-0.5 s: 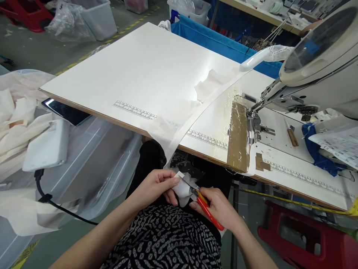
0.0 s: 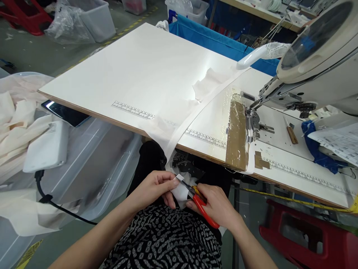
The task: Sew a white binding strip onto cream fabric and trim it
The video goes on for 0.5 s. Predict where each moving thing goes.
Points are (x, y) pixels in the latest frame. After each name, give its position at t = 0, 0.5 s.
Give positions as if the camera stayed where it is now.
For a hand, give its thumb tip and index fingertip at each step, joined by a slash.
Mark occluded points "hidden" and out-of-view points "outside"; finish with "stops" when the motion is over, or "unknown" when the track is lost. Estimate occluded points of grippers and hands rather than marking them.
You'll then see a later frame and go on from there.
red-handled scissors: (198, 200) (201, 189)
cream fabric with white binding: (181, 191) (182, 182)
left hand: (183, 180)/(177, 192) (189, 173)/(186, 176)
right hand: (185, 201)/(204, 201) (189, 187)/(193, 190)

